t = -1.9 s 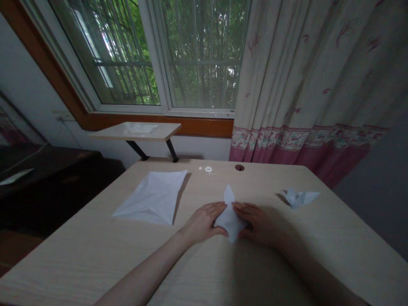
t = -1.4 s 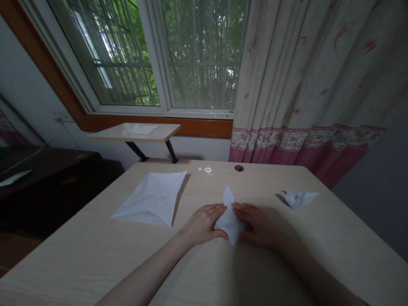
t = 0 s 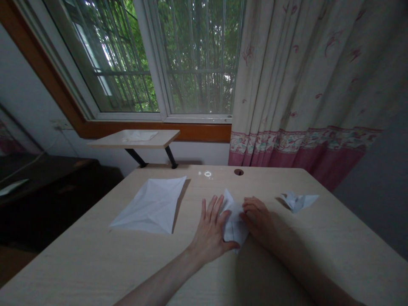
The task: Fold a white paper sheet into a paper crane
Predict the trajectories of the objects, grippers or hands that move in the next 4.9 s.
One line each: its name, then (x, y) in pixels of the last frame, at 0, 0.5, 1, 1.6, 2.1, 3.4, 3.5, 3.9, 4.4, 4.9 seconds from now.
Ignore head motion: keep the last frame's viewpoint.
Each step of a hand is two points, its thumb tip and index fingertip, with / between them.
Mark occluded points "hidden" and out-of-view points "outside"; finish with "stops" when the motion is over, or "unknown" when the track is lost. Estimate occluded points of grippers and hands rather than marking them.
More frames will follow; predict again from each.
left hand: (237, 247)/(230, 213) (235, 248)/(230, 223) (237, 246)/(230, 214) (238, 249)/(227, 214) (235, 247)/(226, 212) (235, 247)/(229, 212) (234, 246)/(229, 212) (233, 245)/(229, 211) (234, 234)/(230, 211) (234, 237)/(225, 211)
right hand: (245, 213)/(243, 212) (246, 215)/(244, 212) (247, 219)/(240, 217) (249, 214)/(241, 209) (247, 216)/(238, 211) (247, 219)/(237, 211) (247, 219)/(236, 212) (247, 219)/(235, 211) (245, 218)/(234, 211) (247, 217)/(238, 211)

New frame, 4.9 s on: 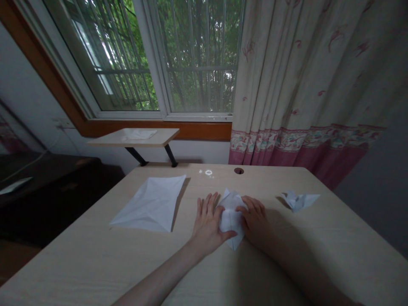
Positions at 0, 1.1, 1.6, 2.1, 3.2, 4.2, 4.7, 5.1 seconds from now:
left hand: (234, 236)/(225, 210) (236, 236)/(222, 213) (233, 237)/(224, 212) (231, 239)/(235, 221) (234, 240)/(230, 224) (225, 228)/(230, 229) (223, 229)/(224, 230) (230, 228)/(227, 227)
right hand: (246, 216)/(238, 210) (246, 217)/(239, 211) (247, 218)/(239, 212) (253, 219)/(242, 214) (251, 215)/(247, 212) (250, 218)/(244, 216) (250, 217)/(242, 219) (242, 220)/(241, 222)

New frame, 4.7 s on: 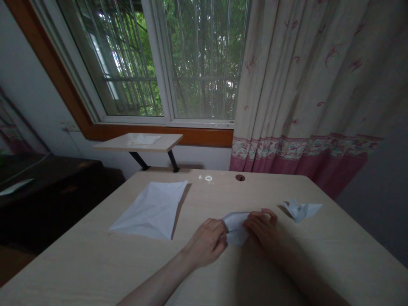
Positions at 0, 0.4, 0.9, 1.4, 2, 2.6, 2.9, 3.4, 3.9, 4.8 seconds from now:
partly folded white paper: (236, 228) (234, 228) (233, 229) (233, 227) (233, 227) (234, 222) (233, 223) (234, 231) (234, 235) (235, 236)
left hand: (224, 237)/(226, 239) (231, 237)/(228, 236) (228, 236)/(228, 226) (226, 232)/(231, 217) (220, 233)/(233, 223) (226, 238)/(229, 229) (229, 238)/(231, 231) (221, 225)/(225, 218) (222, 234)/(232, 236) (231, 249)/(233, 235)
right hand: (251, 225)/(244, 228) (244, 229)/(242, 231) (246, 227)/(239, 225) (247, 225)/(237, 217) (243, 226)/(233, 218) (247, 218)/(254, 200) (244, 225)/(244, 223) (247, 223)/(243, 223) (252, 230)/(240, 234) (244, 248)/(232, 228)

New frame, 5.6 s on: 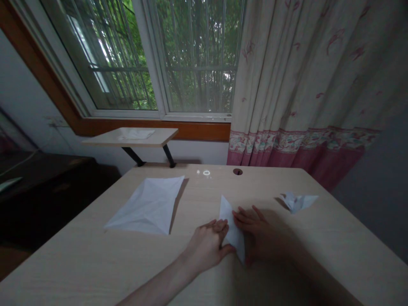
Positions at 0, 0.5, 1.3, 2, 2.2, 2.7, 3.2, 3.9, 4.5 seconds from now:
left hand: (233, 250)/(231, 228) (231, 248)/(234, 226) (222, 229)/(230, 227) (223, 223)/(219, 224) (223, 223)/(219, 226) (220, 222)/(218, 218) (224, 226)/(225, 224) (236, 253)/(236, 248) (232, 248)/(236, 236)
right hand: (245, 261)/(232, 219) (242, 257)/(232, 226) (247, 229)/(234, 228) (241, 221)/(243, 225) (240, 221)/(243, 224) (242, 222)/(230, 212) (238, 229)/(227, 215) (241, 223)/(233, 217) (245, 221)/(235, 214)

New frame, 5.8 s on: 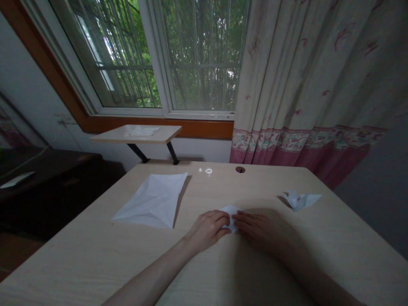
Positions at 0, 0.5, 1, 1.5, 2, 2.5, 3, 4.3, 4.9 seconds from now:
left hand: (230, 232)/(229, 227) (229, 228)/(230, 226) (229, 226)/(229, 226) (228, 227)/(230, 228) (228, 227)/(230, 230) (230, 224)/(229, 228) (230, 225)/(227, 229) (230, 226)/(225, 223) (224, 230)/(221, 223)
right hand: (244, 229)/(233, 225) (247, 229)/(232, 226) (242, 228)/(234, 230) (242, 225)/(236, 228) (241, 225)/(237, 228) (239, 225)/(239, 225) (239, 223)/(239, 225) (242, 224)/(239, 218) (250, 224)/(245, 216)

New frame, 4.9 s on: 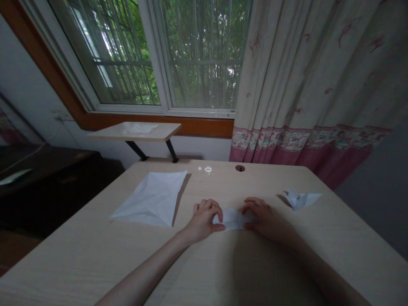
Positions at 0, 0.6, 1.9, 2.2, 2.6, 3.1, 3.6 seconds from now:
left hand: (224, 228)/(221, 221) (228, 228)/(232, 227) (235, 234)/(229, 216) (234, 235)/(229, 216) (230, 228)/(231, 218) (228, 227)/(232, 221) (227, 228)/(233, 222)
right hand: (249, 223)/(244, 214) (246, 224)/(237, 208) (244, 226)/(237, 228) (244, 226)/(237, 229) (244, 226)/(237, 230) (243, 223)/(232, 213) (241, 227)/(232, 214)

